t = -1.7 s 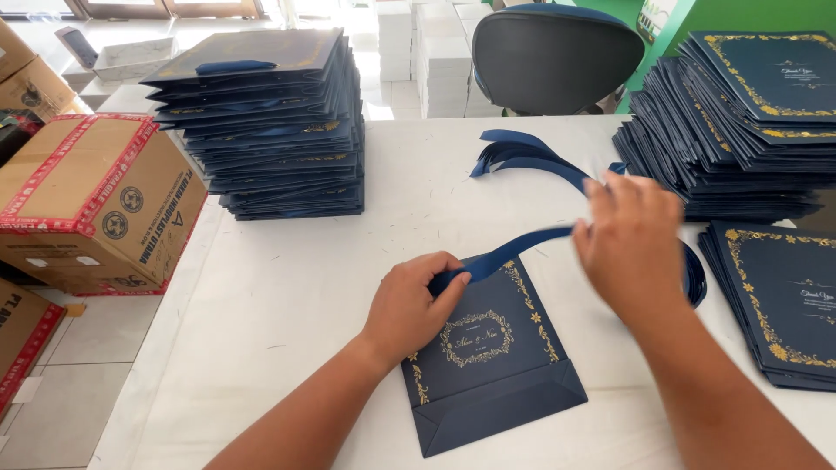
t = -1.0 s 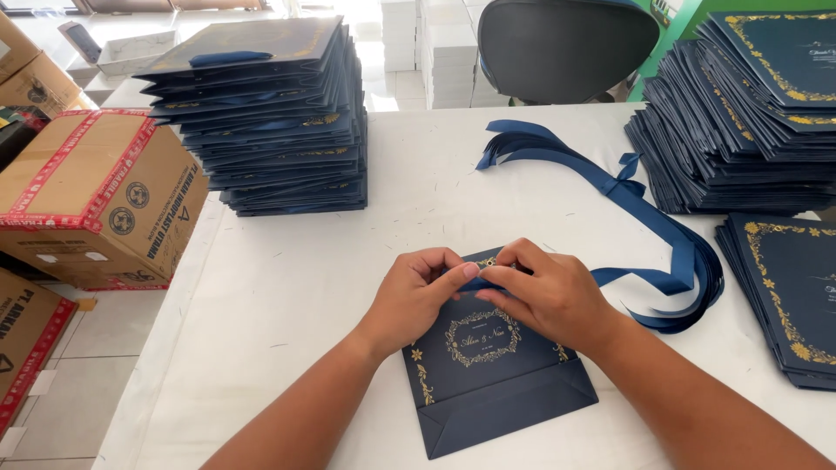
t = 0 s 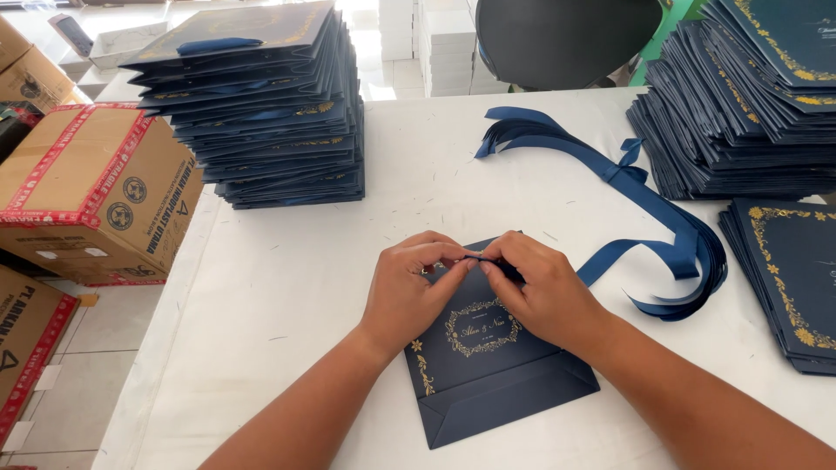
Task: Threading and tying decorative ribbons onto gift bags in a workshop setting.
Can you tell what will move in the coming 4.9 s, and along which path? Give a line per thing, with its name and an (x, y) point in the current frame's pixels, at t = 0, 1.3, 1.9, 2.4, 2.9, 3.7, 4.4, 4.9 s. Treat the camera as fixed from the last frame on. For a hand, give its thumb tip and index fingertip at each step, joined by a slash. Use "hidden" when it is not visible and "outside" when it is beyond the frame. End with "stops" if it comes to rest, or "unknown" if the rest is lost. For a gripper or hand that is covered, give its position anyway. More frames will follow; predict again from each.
single blue satin ribbon: (597, 265) (605, 271) (604, 274) (608, 282) (607, 283) (606, 284) (607, 276) (610, 272)
left hand: (471, 262)/(472, 253) (474, 264)/(480, 255) (465, 268)/(475, 261) (467, 263)/(476, 255) (475, 262)/(479, 265) (478, 262)/(479, 262) (472, 274)/(480, 270) (472, 274)/(480, 284)

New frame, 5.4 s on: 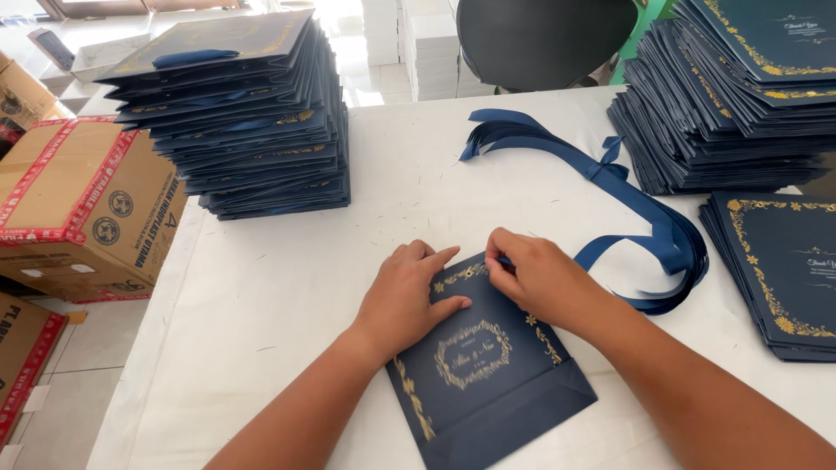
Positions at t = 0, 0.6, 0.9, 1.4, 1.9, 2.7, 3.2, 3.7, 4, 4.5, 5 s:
navy gift bag with gold floral print: (482, 360) (479, 374) (484, 378) (489, 384) (492, 384) (490, 388) stops
single blue satin ribbon: (588, 256) (578, 268) (580, 268) (578, 271) (585, 267) (518, 289) (570, 267) (520, 294) (524, 289) (438, 253) (397, 271)
left hand: (463, 301)/(453, 250) (434, 291)/(460, 283) (448, 297)/(460, 281) (455, 299)/(462, 281) (451, 292)/(459, 267) (422, 258)/(438, 244) (436, 287)/(439, 284) (425, 251)/(434, 241) (458, 267)/(465, 276) (431, 227)/(459, 267) (279, 177)/(323, 210)
right hand: (487, 261)/(497, 268) (465, 278)/(472, 283) (466, 285)/(475, 290) (468, 296)/(476, 305) (464, 292)/(467, 262) (509, 301)/(500, 265) (473, 334)/(467, 281) (537, 298)/(531, 284) (537, 297)/(528, 282) (458, 299)/(428, 281) (459, 307)/(458, 287)

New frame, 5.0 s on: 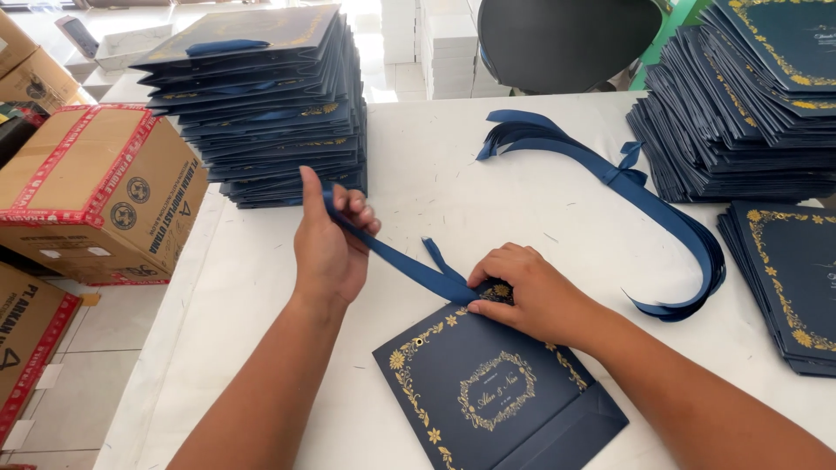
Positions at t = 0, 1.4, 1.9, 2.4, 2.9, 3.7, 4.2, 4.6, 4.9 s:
navy gift bag with gold floral print: (498, 390) (524, 403) stops
single blue satin ribbon: (413, 268) (494, 279) (505, 281) (498, 267) (507, 269) (508, 277) (492, 270) (495, 270) (500, 275)
left hand: (302, 170)/(343, 204) (451, 234)/(468, 242) (450, 241)/(482, 252) (445, 253)/(456, 231) (493, 265)/(482, 254) (488, 260)/(486, 253) (483, 256)/(486, 245) (485, 264)/(492, 249) (493, 279)/(494, 259)
right hand: (472, 306)/(471, 286) (494, 292)/(516, 299) (477, 281)/(490, 274) (488, 271)/(498, 271) (479, 291)/(502, 259) (490, 268)/(483, 273) (497, 262)/(490, 273) (497, 263)/(492, 275) (497, 274)/(493, 285)

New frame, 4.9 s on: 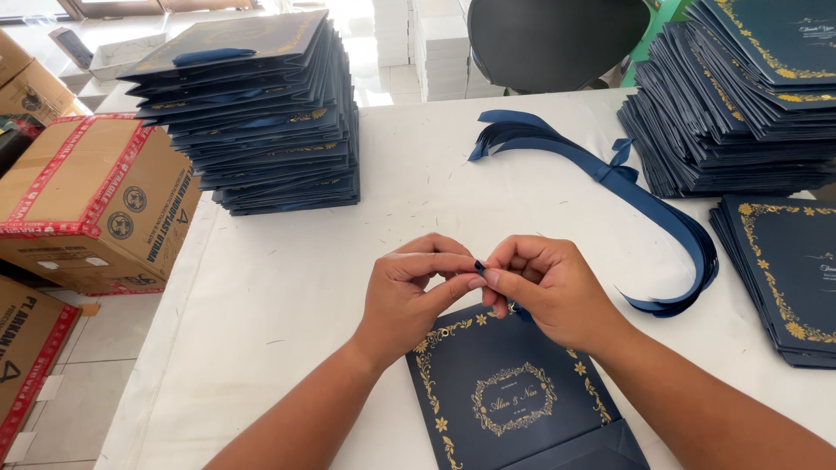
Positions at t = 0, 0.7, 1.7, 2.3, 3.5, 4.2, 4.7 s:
navy gift bag with gold floral print: (516, 402) (516, 402) (516, 402) (516, 402) (507, 379) (513, 378) (517, 377)
single blue satin ribbon: (489, 275) (511, 282) (515, 279) (517, 276) (571, 286) (579, 286) (579, 289)
left hand: (482, 280)/(482, 259) (471, 264)/(470, 262) (473, 263)/(474, 256) (473, 260)/(474, 264) (455, 288)/(442, 301) (440, 310)/(451, 313) (439, 318)/(447, 316)
right hand: (486, 274)/(483, 286) (481, 276)/(480, 274) (484, 269)/(486, 270) (484, 261)/(484, 265) (467, 311)/(473, 317) (462, 322)/(471, 326) (457, 328)/(470, 338)

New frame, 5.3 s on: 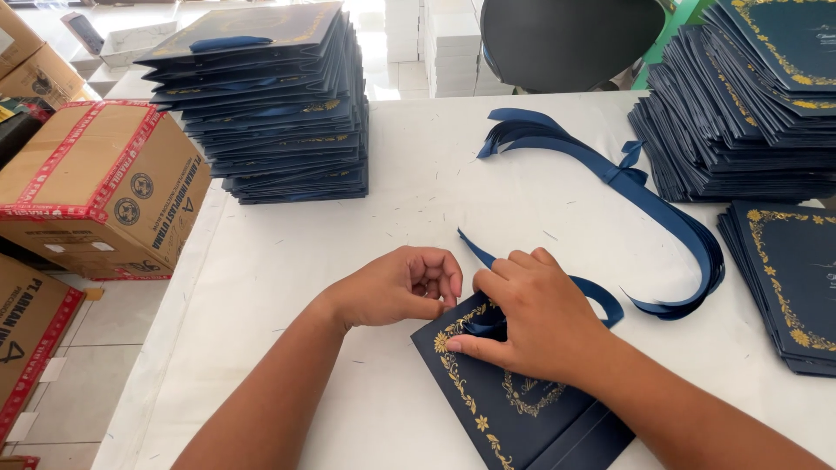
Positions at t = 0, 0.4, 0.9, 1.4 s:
navy gift bag with gold floral print: (529, 376) (486, 395) stops
single blue satin ribbon: (592, 291) (479, 327) (502, 347) (482, 350)
left hand: (442, 308)/(457, 298) (406, 242)/(406, 241) (438, 273)/(396, 299) (426, 262)/(416, 273)
right hand: (446, 346)/(491, 307) (446, 367)/(489, 312) (521, 253)/(538, 269) (499, 256)/(509, 264)

